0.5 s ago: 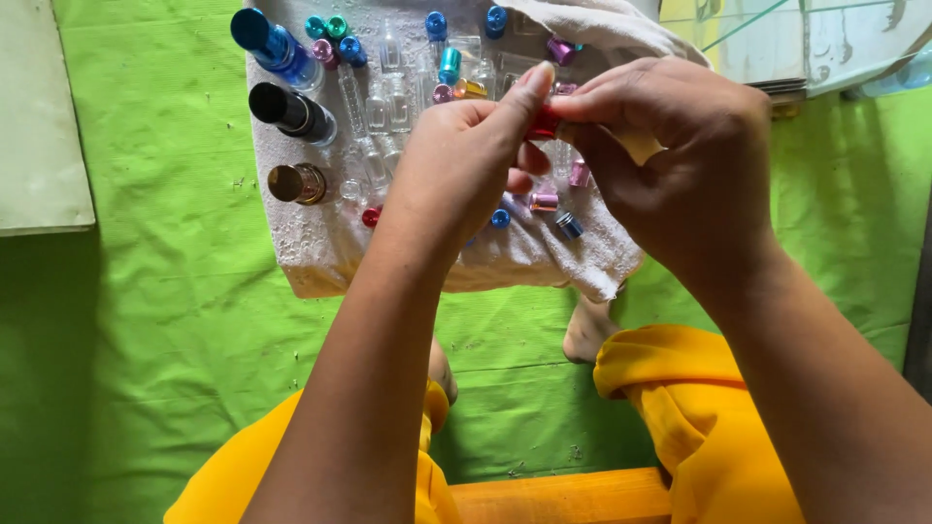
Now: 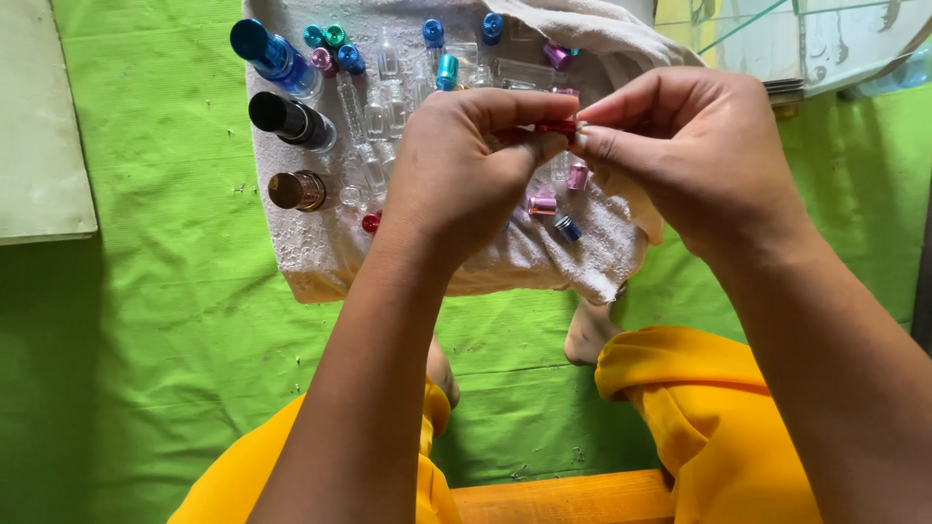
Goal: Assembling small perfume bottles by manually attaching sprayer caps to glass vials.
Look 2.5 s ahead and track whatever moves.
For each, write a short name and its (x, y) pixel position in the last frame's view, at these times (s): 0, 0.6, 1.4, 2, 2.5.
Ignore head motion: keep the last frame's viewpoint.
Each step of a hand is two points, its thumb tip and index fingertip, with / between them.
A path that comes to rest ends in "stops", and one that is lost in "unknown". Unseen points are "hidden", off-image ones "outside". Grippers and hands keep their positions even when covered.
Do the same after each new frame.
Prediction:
small beige cloth: (626, 189) (650, 143) (618, 184) (634, 195) (637, 189)
left hand: (558, 139)/(580, 105) (549, 90)/(565, 77) (560, 106)/(564, 61) (553, 98)/(556, 145) (555, 103)/(574, 116)
right hand: (568, 138)/(581, 124) (556, 116)/(575, 106) (569, 124)/(584, 107) (568, 144)/(578, 115) (573, 133)/(607, 103)

